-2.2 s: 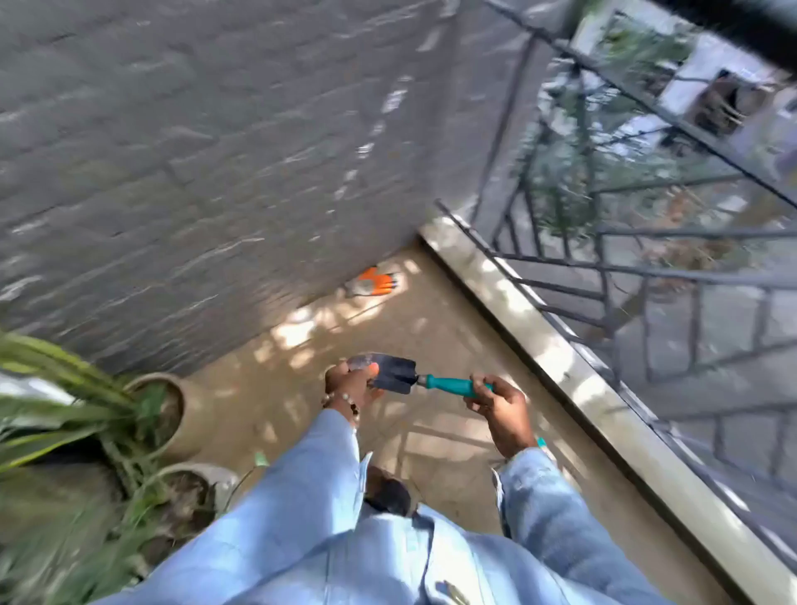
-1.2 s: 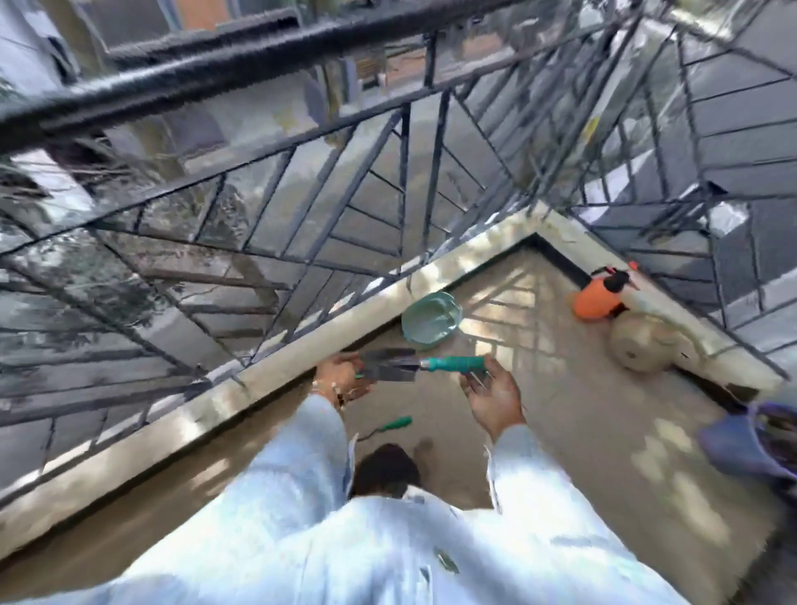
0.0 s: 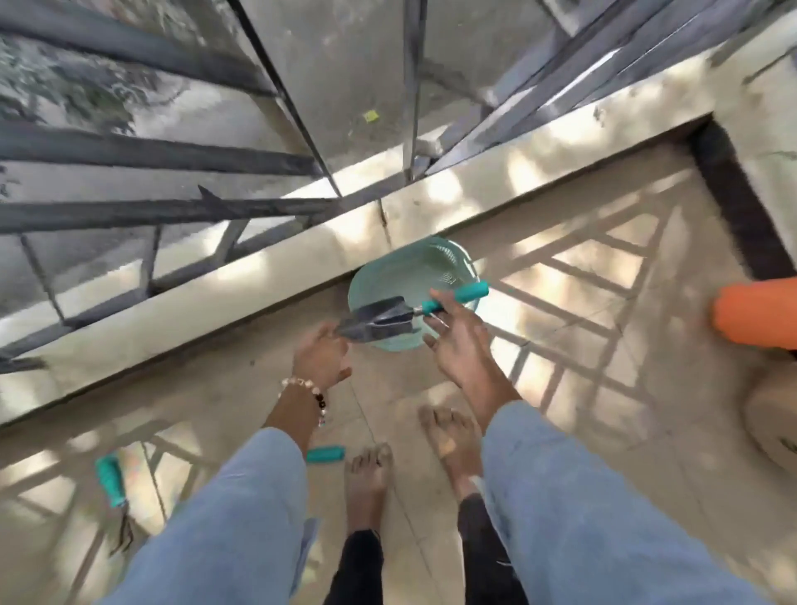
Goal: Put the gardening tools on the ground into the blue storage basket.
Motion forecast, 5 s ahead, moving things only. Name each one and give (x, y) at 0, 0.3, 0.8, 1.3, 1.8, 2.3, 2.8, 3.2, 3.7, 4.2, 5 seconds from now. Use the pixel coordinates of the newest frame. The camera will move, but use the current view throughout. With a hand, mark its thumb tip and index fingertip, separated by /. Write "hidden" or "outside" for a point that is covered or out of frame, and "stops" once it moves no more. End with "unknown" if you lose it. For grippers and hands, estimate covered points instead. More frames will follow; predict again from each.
hand trowel with teal handle: (416, 311) (409, 296) stops
thin weeder with teal handle: (321, 454) (321, 454) (321, 454) (321, 454) (292, 452) (290, 489) (374, 428) (420, 320) stops
left hand: (338, 345)/(338, 324) (357, 326)/(345, 302) (354, 353)/(341, 325) (256, 510)/(259, 495) (248, 527)/(246, 518) (239, 552)/(246, 540) (278, 464)/(281, 455) (352, 340)/(358, 342) (366, 326)/(356, 332) (350, 345)/(349, 352) outside
right hand: (432, 296)/(432, 298) (417, 287)/(419, 287) (419, 302)/(420, 294) (319, 443)/(316, 447) (306, 468)/(305, 445) (307, 500)/(307, 480) (404, 442)/(400, 414) (451, 303)/(453, 297) (442, 289)/(445, 292) (431, 315)/(423, 313) unknown

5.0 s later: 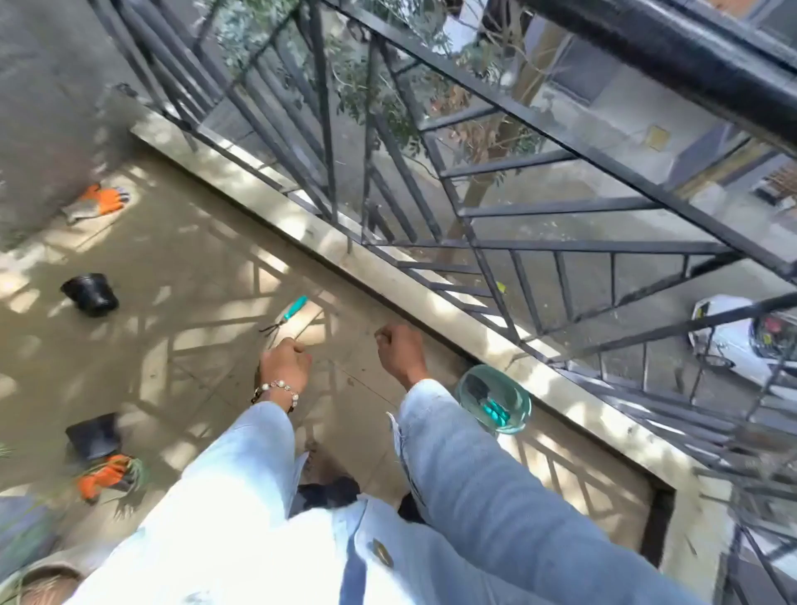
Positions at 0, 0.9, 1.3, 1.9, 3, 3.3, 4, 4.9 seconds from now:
three-pronged hand cultivator with teal handle: (284, 317) (284, 317) (284, 317) (278, 315) (370, 340) (459, 431) (545, 433) (481, 390)
left hand: (306, 354)/(303, 351) (176, 307)/(177, 306) (234, 316)/(231, 318) (242, 312)/(243, 319) (336, 310)/(335, 313) (424, 400)/(427, 400) (530, 402)/(536, 405) (469, 376)/(466, 363)
right hand: (383, 337)/(376, 338) (269, 283)/(274, 284) (293, 298)/(302, 297) (288, 295)/(296, 296) (416, 360)/(423, 361) (524, 479)/(542, 481) (579, 456)/(584, 450) (493, 397)/(493, 395)

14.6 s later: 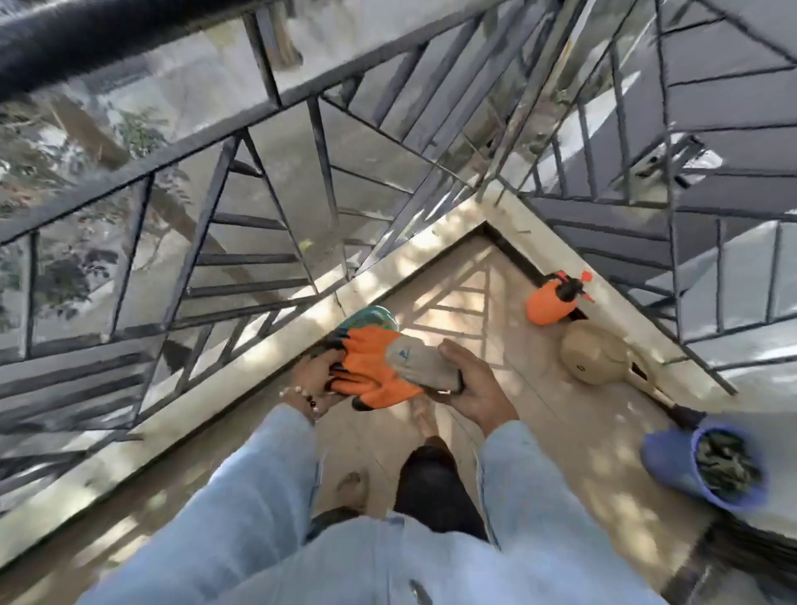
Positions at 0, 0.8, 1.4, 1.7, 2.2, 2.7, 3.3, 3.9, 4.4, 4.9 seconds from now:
orange and grey gardening glove: (391, 362) (361, 328) (356, 337) stops
orange and grey gardening glove: (384, 388) (365, 343) (356, 347) stops
left hand: (344, 357)/(348, 355) (345, 333)/(339, 337) (347, 362)/(345, 362) (328, 395)/(327, 391) outside outside outside outside outside outside
right hand: (433, 353)/(439, 348) (381, 322)/(381, 318) (378, 339)/(378, 334) (363, 350)/(363, 355) (224, 532)/(230, 524) outside outside outside outside outside

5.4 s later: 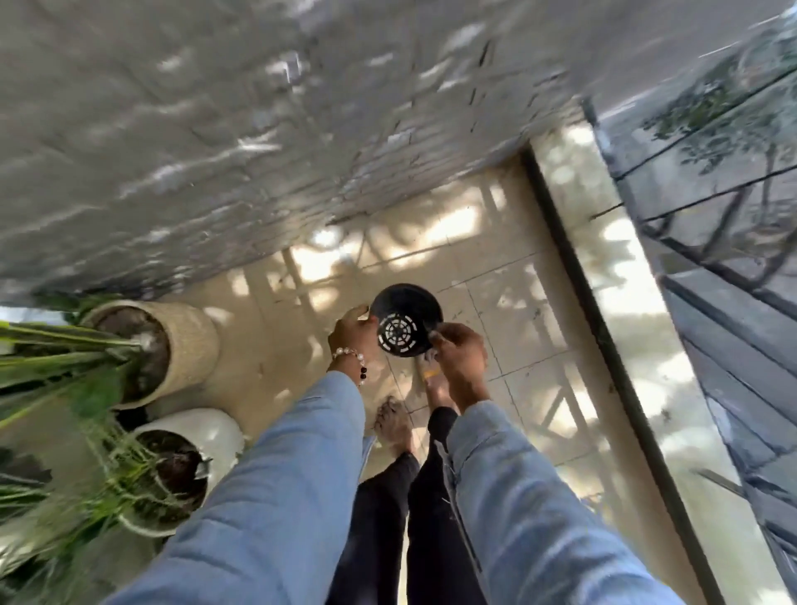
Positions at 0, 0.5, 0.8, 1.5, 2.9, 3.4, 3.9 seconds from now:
small black plastic pot: (405, 321) (534, 434) outside outside outside outside outside
left hand: (380, 314)/(377, 312) (508, 442)/(508, 415) outside outside outside outside outside
right hand: (430, 335)/(431, 330) (585, 511)/(594, 472) outside outside outside outside outside

